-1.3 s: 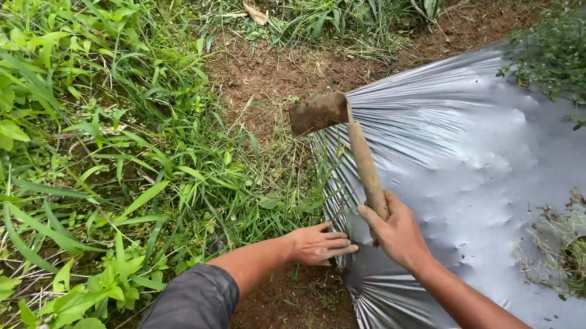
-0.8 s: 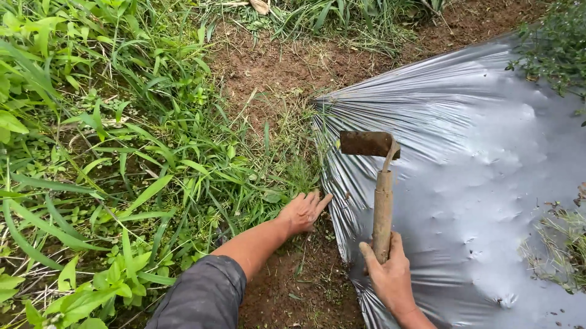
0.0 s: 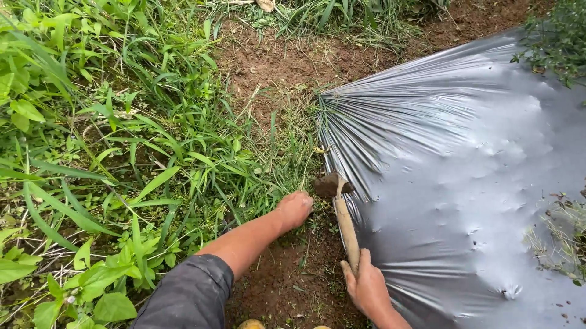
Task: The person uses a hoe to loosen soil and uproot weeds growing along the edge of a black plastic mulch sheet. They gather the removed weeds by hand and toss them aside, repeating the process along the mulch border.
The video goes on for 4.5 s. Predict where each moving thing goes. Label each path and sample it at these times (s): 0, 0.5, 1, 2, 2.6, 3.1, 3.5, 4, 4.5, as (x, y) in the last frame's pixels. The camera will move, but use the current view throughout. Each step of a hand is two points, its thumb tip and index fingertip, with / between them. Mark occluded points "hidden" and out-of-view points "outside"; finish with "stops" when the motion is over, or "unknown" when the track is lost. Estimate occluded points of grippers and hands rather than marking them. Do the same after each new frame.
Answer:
small hoe with wooden handle: (342, 212) (342, 230) (341, 226) (336, 209) (345, 205) (337, 210) (340, 219) (345, 229) (348, 233)
clump of green grassy weeds: (291, 183) (291, 183) (289, 182) (290, 184) (289, 184) (289, 187) (288, 190) stops
left hand: (297, 210)/(308, 207) (295, 205)/(296, 209) (292, 208)/(300, 208) (291, 208)/(300, 211) (291, 207)/(296, 212) (292, 209)/(294, 215) (285, 215)/(293, 220) (293, 210)/(304, 206) (288, 220)/(286, 222)
right hand: (342, 263)/(355, 260) (344, 284)/(355, 277) (342, 279)/(354, 269) (337, 260)/(349, 251) (344, 258)/(354, 252) (341, 262)/(351, 259) (344, 271)/(358, 259) (344, 285)/(355, 281) (343, 292)/(354, 287)

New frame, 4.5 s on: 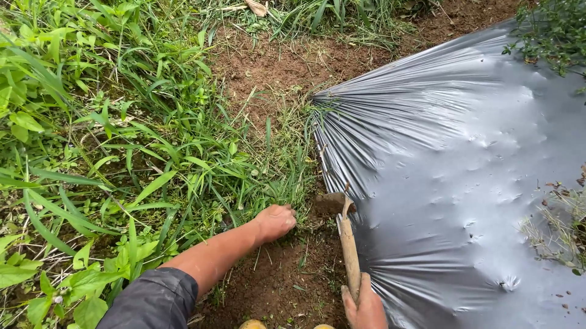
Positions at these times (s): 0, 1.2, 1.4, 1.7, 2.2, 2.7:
small hoe with wooden handle: (346, 231) (341, 199) (333, 208) (337, 207) (335, 194) (345, 199)
left hand: (286, 221)/(285, 222) (271, 221)/(281, 232) (280, 220)/(279, 229) (291, 225)/(282, 226) (286, 224)/(282, 230) (304, 216)/(305, 200)
right hand: (342, 290)/(354, 285) (337, 249)/(348, 249) (335, 259)/(346, 258) (339, 262)/(350, 254) (334, 247)/(344, 243) (342, 252)/(352, 247)

